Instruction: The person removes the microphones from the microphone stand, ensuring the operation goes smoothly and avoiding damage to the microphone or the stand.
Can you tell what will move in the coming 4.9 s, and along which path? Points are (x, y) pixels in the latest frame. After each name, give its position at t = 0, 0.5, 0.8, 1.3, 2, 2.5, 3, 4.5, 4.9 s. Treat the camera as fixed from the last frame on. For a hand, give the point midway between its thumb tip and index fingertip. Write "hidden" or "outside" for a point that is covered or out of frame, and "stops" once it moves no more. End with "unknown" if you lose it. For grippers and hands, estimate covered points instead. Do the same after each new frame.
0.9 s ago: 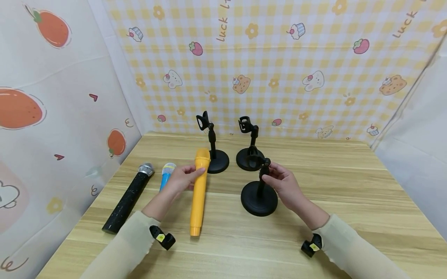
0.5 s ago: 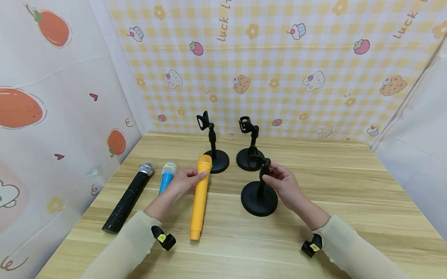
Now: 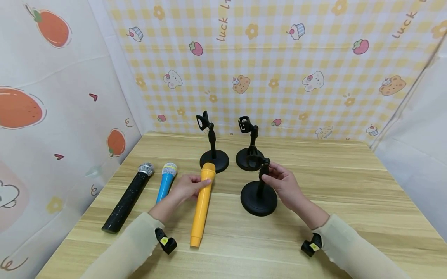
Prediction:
black microphone stand with ring clip: (261, 188) (261, 188) (261, 188) (260, 188) (260, 188) (260, 189) (260, 188) (264, 179) (272, 170)
right hand: (261, 171) (260, 171) (260, 171) (260, 171) (261, 171) (261, 171) (261, 171) (267, 162) (277, 153)

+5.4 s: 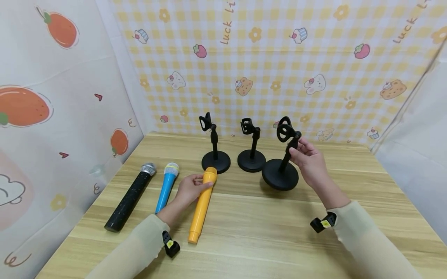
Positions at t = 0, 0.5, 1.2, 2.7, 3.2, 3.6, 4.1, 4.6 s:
black microphone stand with ring clip: (286, 160) (294, 154) (302, 148) (310, 150) (311, 150) (310, 150) (310, 150) hidden
right hand: (291, 144) (298, 137) (306, 130) (315, 134) stops

